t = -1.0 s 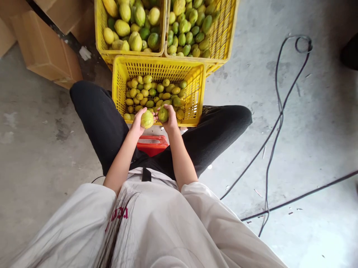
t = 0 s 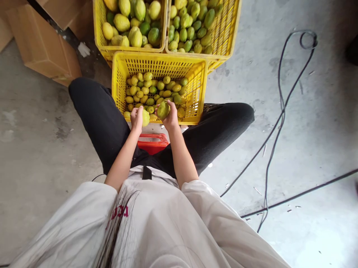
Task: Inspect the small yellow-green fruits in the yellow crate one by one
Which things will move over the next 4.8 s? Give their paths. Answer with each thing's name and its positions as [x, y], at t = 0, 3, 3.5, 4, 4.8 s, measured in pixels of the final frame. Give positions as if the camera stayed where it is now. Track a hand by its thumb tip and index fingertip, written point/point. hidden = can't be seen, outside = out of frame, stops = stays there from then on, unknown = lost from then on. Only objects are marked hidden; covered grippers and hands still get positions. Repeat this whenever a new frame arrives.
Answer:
right hand: [165, 96]/[164, 103] [165, 96]/[160, 104] [162, 96]/[162, 102] [163, 95]/[161, 103] [150, 106]/[154, 107]

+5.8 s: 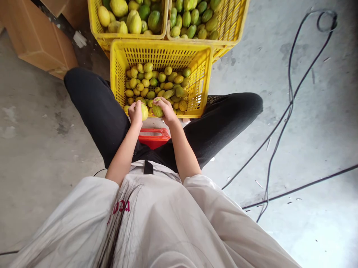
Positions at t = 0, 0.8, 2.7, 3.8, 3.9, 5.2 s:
green lemon-like fruit: [158, 109] [158, 106] [162, 103] stops
right hand: [151, 99]/[155, 101] [149, 99]/[156, 99] [156, 94]/[160, 96] stops

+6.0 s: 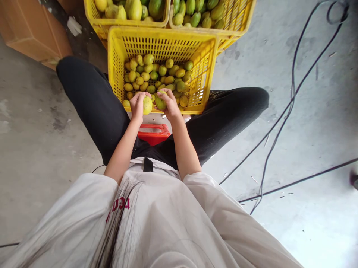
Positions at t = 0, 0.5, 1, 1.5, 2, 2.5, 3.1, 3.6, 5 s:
yellow lemon-like fruit: [147, 105] [148, 103] [146, 103] [148, 100] [147, 93] [147, 95] [148, 94] [150, 96] hidden
green lemon-like fruit: [161, 100] [164, 97] [159, 99] [161, 96] [162, 92] [161, 90] [164, 92] [165, 91] [162, 99]
left hand: [145, 87]/[147, 98] [143, 87]/[148, 92] [145, 87]/[144, 92] [148, 94]/[147, 90] [150, 84]/[145, 87] [143, 92]/[143, 83] [155, 93]/[143, 84] [148, 98]/[150, 84] unknown
right hand: [155, 89]/[161, 92] [158, 86]/[163, 91] [160, 85]/[158, 90] [156, 91]/[163, 88] [168, 83]/[165, 85] [158, 93]/[163, 82] [165, 87]/[166, 85] [164, 93]/[164, 83] [158, 91]/[156, 89]

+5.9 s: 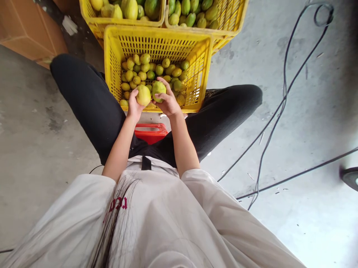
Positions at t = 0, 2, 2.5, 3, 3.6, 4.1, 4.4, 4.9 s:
yellow lemon-like fruit: [143, 95] [144, 97] [148, 95] [142, 106] hidden hidden hidden hidden
green lemon-like fruit: [159, 92] [157, 95] [161, 89] [161, 116] hidden hidden hidden hidden
left hand: [137, 87]/[141, 87] [148, 89]/[141, 86] [147, 89]/[143, 85] [147, 100]/[139, 100] [155, 109]/[147, 103] [151, 71]/[144, 44] [149, 122]/[148, 110] [148, 117]/[146, 113]
right hand: [153, 93]/[152, 81] [148, 92]/[148, 83] [154, 83]/[151, 81] [157, 116]/[158, 114] [162, 112]/[160, 107] [161, 105]/[159, 100] [158, 117]/[157, 108] [159, 113]/[156, 113]

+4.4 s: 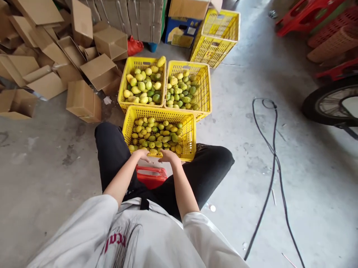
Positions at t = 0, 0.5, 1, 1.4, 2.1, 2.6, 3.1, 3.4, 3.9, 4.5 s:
yellow crate of small fruits: [159, 133] [159, 133] [161, 133] [162, 133] [162, 133] [161, 135] [161, 140] [161, 141] [164, 142] [165, 147]
left hand: [152, 165]/[152, 155] [151, 161]/[150, 157] [153, 160]/[151, 157] [151, 161]/[153, 158] [150, 161]/[150, 159] [151, 162]/[150, 163] [152, 168]/[152, 169] [149, 169]/[151, 171] [159, 168]/[153, 168] [137, 156]/[135, 148]
right hand: [160, 162]/[159, 154] [161, 158]/[159, 158] [159, 159]/[159, 160] [159, 160]/[156, 160] [159, 159]/[158, 161] [163, 161]/[161, 164] [162, 167]/[160, 169] [161, 169]/[159, 170] [159, 147]/[157, 149] [155, 137]/[158, 133]

